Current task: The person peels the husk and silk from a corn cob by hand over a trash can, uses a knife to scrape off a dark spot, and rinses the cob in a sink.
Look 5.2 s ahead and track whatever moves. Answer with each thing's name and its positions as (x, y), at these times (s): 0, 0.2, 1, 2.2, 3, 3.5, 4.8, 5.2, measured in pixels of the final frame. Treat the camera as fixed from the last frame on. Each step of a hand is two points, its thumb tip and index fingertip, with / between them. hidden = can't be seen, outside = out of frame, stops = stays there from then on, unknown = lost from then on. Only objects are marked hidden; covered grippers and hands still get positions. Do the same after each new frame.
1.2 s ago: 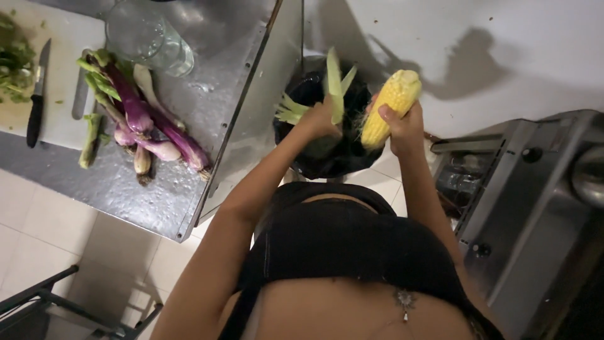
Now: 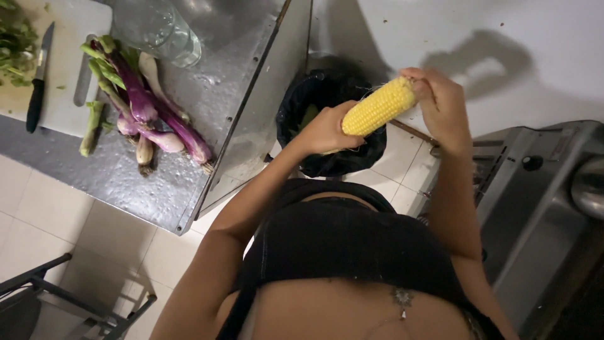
yellow corn cob: (375, 110) (372, 109) (364, 110) (360, 117) (342, 125) (346, 131) (296, 105) (251, 68)
left hand: (368, 142)/(366, 106) (365, 141)/(363, 107) (361, 144)/(359, 111) (351, 147)/(352, 107) (330, 152)/(332, 115) (330, 156)/(332, 117) (297, 137)/(283, 102) (255, 92)/(231, 66)
right hand: (416, 80)/(404, 76) (404, 100)/(407, 86) (405, 97)/(410, 100) (395, 92)/(399, 105) (375, 118)/(376, 123) (369, 128)/(377, 124) outside (319, 11)/(317, 8)

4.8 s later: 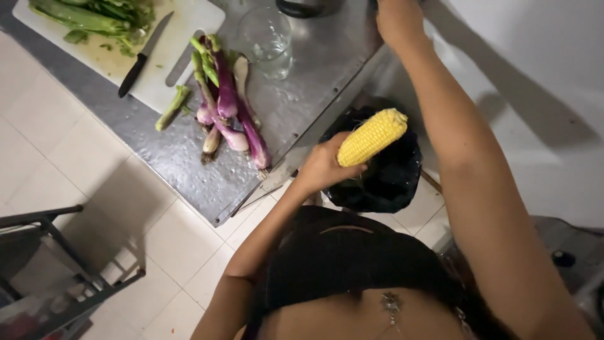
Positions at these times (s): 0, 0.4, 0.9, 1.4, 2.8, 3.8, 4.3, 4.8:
yellow corn cob: (368, 140) (338, 96) (332, 75) (321, 78) (320, 73) (321, 69) stops
dark-handled kitchen knife: hidden (405, 41) (381, 66) (377, 71) (365, 58) (375, 51) (372, 68) (368, 53)
left hand: (361, 169)/(356, 134) (334, 117)/(321, 89) (337, 94)/(313, 68) (352, 80)/(324, 59) (356, 64)/(334, 41) (352, 62)/(339, 40) (355, 57)/(338, 44) (350, 61)/(337, 54)
right hand: outside (417, 66)/(414, 61) (396, 88)/(401, 80) (390, 84)/(397, 88) (377, 75)/(379, 63) (382, 55)/(395, 57) (382, 83)/(387, 87) (375, 66)/(380, 62)

